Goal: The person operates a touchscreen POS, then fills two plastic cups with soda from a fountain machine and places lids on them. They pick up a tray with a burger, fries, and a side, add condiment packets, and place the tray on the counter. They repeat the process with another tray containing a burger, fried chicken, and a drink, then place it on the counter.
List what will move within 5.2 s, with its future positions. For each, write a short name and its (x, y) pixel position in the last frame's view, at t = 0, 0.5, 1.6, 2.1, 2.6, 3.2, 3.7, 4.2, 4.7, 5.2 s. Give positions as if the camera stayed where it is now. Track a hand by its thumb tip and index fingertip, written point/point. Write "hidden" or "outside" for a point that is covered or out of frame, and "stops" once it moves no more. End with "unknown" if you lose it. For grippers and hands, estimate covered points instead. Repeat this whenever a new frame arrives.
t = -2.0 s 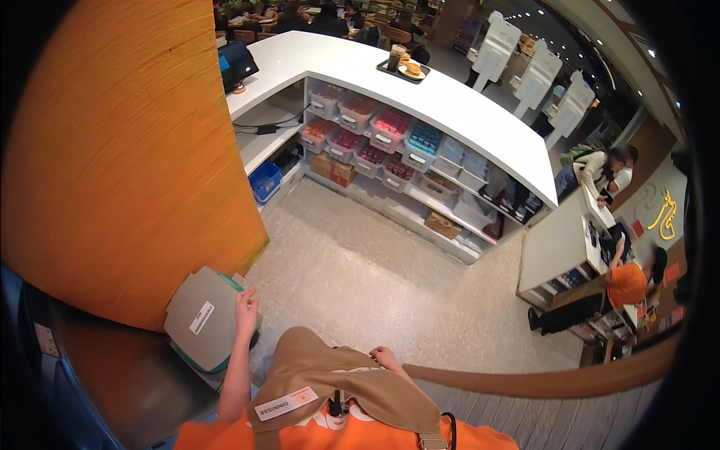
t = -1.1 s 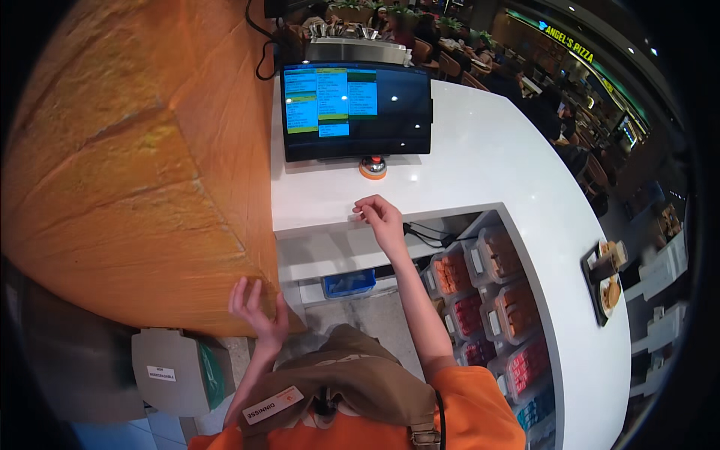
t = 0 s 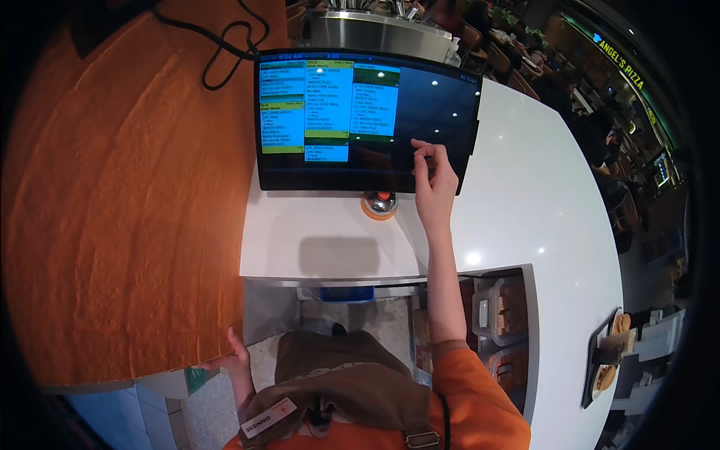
left hand: (229, 327)/(188, 357) (228, 329)/(186, 356) (228, 330)/(191, 361) (228, 329)/(189, 359) (226, 326)/(194, 360) (231, 326)/(188, 349) (223, 416)/(214, 405) outside/(176, 449) outside outside
right hand: (420, 155)/(420, 156) (423, 143)/(423, 142) (359, 186)/(362, 180) (363, 187)/(363, 185) (372, 185)/(373, 183) (359, 208)/(361, 197) (321, 278)/(324, 274) (234, 398)/(236, 396) (146, 430)/(147, 427) unknown

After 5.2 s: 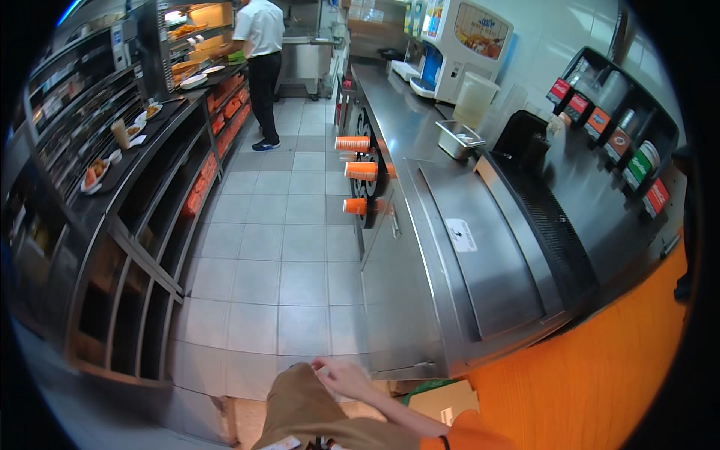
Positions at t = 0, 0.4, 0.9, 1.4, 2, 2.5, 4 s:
clear plastic cup: hidden hidden hidden hidden (521, 138) (509, 82) (475, 219)
left hand: (265, 447)/(266, 445) (227, 257)/(227, 258) (318, 165)/(322, 162) (351, 117)/(357, 117) (397, 102)/(403, 99) (411, 93)/(419, 91) (467, 226)/(480, 219)
right hand: (316, 376)/(314, 367) (378, 236)/(385, 216) (465, 121)/(465, 117) (511, 156)/(509, 151) (520, 143)/(513, 139) (512, 85)/(503, 71) (601, 267)/(615, 292)

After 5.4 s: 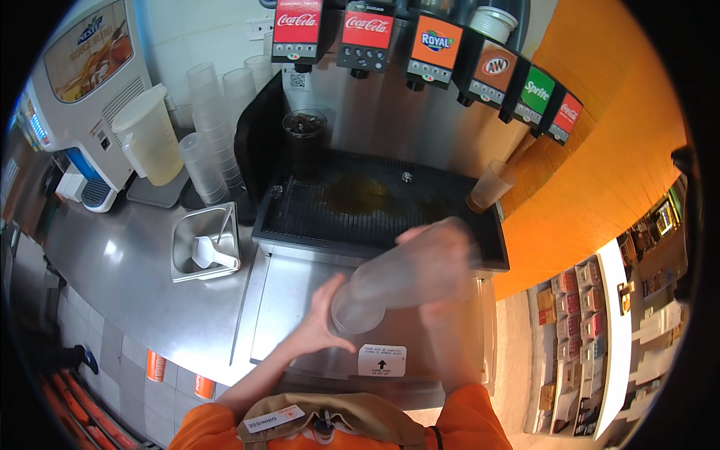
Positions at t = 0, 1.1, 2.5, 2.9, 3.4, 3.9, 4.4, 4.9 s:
clear plastic cup: (414, 270) (299, 128) stops
clear plastic cup: hidden (361, 310) (512, 263) (514, 269) (346, 157) (347, 148) stops
left hand: (359, 348)/(338, 276) (322, 202)/(263, 169) (343, 322)/(335, 244) (417, 209)/(408, 173) (290, 284)/(302, 261) (304, 334)/(309, 298) (353, 190)/(319, 164) (327, 224)/(323, 197)
right hand: (416, 318)/(433, 232) (343, 127)/(334, 95) (505, 263)/(532, 244) (512, 274)/(537, 256) (330, 161)/(361, 138) (342, 89)/(351, 55) (419, 125)/(436, 83) (410, 302)/(418, 229)

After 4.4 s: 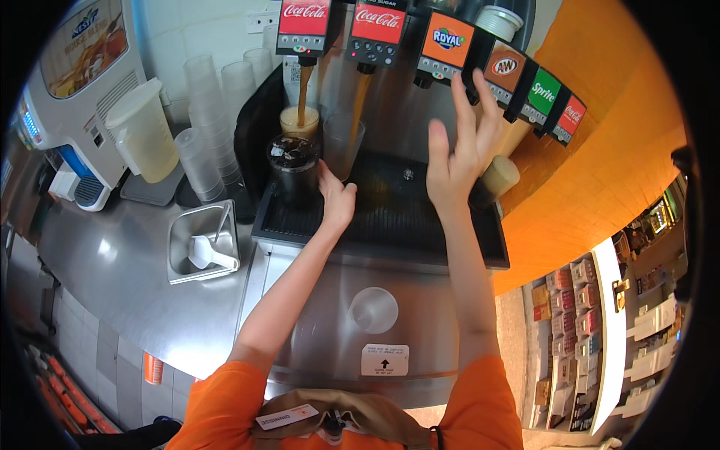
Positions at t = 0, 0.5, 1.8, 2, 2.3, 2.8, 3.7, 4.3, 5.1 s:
clear plastic cup: (495, 181) (495, 181) (467, 170) stops
clear plastic cup: (372, 310) (372, 310) (496, 184) stops
clear plastic cup: hidden hidden hidden hidden hidden hidden (235, 126) (218, 317) (416, 317)
left hand: (354, 187)/(320, 160) (330, 223)/(324, 194) (466, 196)/(444, 156) (446, 221)/(419, 169) (368, 303)/(350, 246) (219, 348)/(195, 320) (108, 319)/(94, 303) (238, 364)/(235, 317) (409, 268)/(388, 219)
right hand: (430, 123)/(449, 81) (417, 302)/(424, 228) (483, 182)/(508, 176) (508, 171)/(547, 164) (535, 143)/(555, 128) (207, 163)/(191, 133) (218, 145)/(220, 141) (163, 365)/(171, 279) (533, 257)/(550, 239)

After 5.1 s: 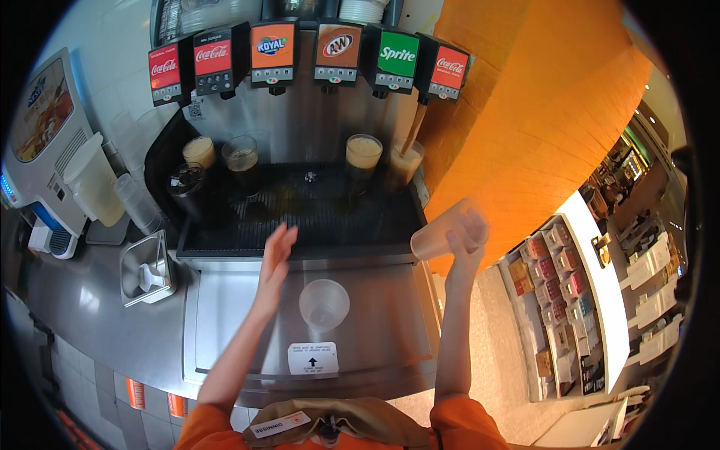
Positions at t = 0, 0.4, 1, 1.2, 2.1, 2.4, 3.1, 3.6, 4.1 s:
clear plastic cup: (242, 162) (242, 162) (242, 162) (242, 162) (242, 162) (242, 162) (242, 162) (245, 168) (240, 192)
clear plastic cup: (403, 164) (403, 164) (402, 161) (402, 162) (384, 182) stops
clear plastic cup: (448, 229) (422, 211) (445, 211) (449, 200) (408, 153) stops
clear plastic cup: (324, 304) (324, 304) (324, 304) (324, 304) (324, 304) (324, 304) (336, 249) (281, 165) (233, 154)
left hand: (304, 266)/(285, 223) (371, 175)/(331, 136) (413, 183)/(383, 157) (411, 184)/(385, 163) (306, 228)/(291, 198) (223, 267)/(204, 243) (289, 265)/(269, 217) (265, 186)/(235, 172) (268, 220)/(228, 200)
right hand: (447, 231)/(468, 208) (407, 213)/(435, 196) (437, 210)/(463, 196) (441, 194)/(462, 180) (420, 116)/(433, 86) (386, 275)/(381, 202) (359, 272)/(368, 201) (281, 166)/(297, 138) (272, 156)/(262, 118)

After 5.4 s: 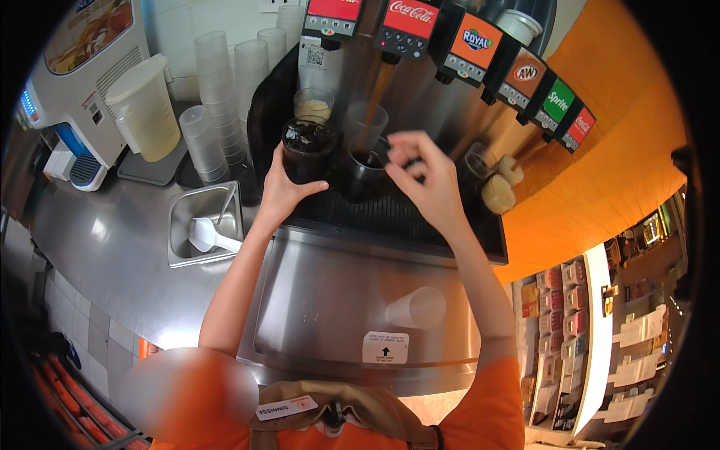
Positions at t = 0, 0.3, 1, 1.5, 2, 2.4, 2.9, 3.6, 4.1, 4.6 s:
clear plastic cup of iced cola: (307, 150) (287, 158) (205, 211) (273, 175) (314, 161) (281, 165) (192, 221) (310, 162) (315, 147) hidden
clear plastic cup: (314, 108) (314, 108) (303, 138) (458, 205) (465, 194) (466, 188) (466, 188) (466, 188) hidden hidden
clear plastic cup: (417, 308) (417, 308) (417, 308) (417, 308) (417, 308) (406, 300) (321, 116) (314, 105) (314, 105) hidden
left hand: (323, 182)/(289, 141) (306, 189)/(272, 160) (240, 235)/(211, 204) (294, 203)/(264, 177) (327, 188)/(295, 165) (299, 198)/(263, 171) (241, 256)/(204, 222) (335, 193)/(298, 160) (340, 172)/(302, 141) (255, 338)/(226, 318)
right hand: (391, 168)/(393, 148) (328, 127)/(344, 101) (278, 152)/(319, 134) (440, 211)/(460, 183) (451, 218)/(463, 209) (381, 321)/(404, 280) (296, 126)/(338, 116) (338, 63)/(327, 15) (439, 183)/(447, 121) (256, 281)/(247, 235)

